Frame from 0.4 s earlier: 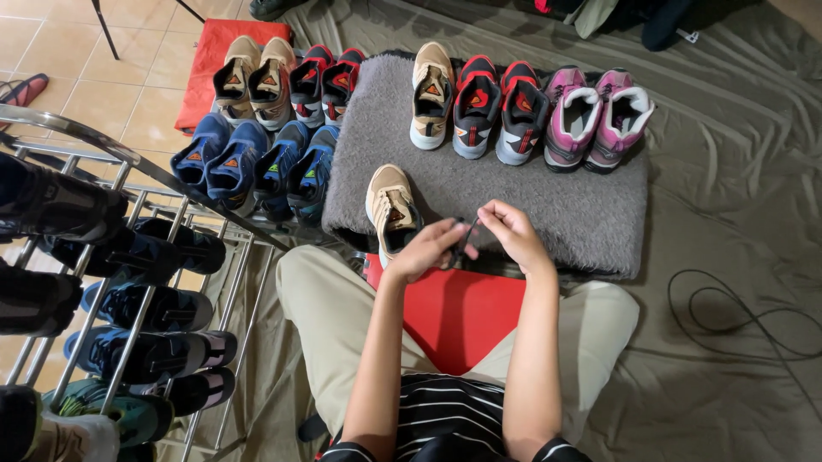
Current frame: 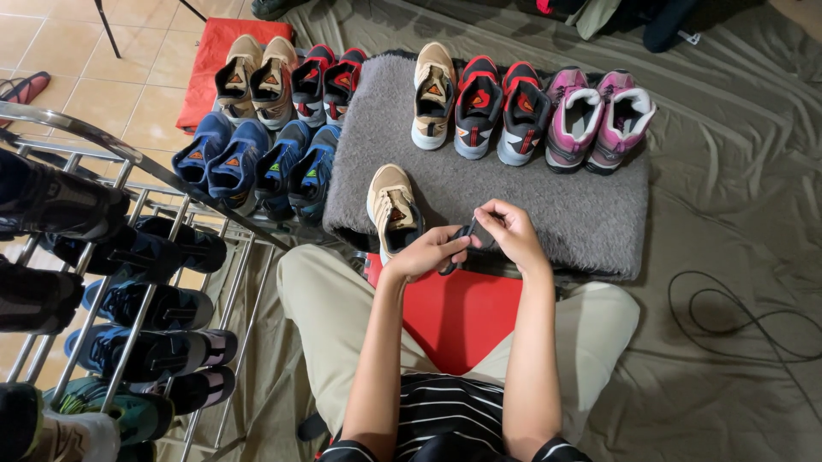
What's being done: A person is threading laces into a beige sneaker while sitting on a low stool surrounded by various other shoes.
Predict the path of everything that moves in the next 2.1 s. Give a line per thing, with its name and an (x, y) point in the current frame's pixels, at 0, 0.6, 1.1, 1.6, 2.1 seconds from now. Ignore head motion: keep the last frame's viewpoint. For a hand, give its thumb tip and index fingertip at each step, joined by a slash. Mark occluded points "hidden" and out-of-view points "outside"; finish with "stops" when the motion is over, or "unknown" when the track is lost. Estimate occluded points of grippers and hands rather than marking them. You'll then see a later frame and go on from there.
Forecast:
black shoelace: (457, 245) (439, 215) (429, 211) (423, 212) (423, 207)
left hand: (469, 237)/(475, 243) (443, 207)/(458, 205) (419, 193)/(440, 187) (400, 193)/(416, 188) (412, 191)/(427, 185)
right hand: (476, 212)/(474, 219) (490, 210)/(486, 218) (486, 231)/(481, 230) (441, 245)/(436, 253) (457, 247)/(455, 254)

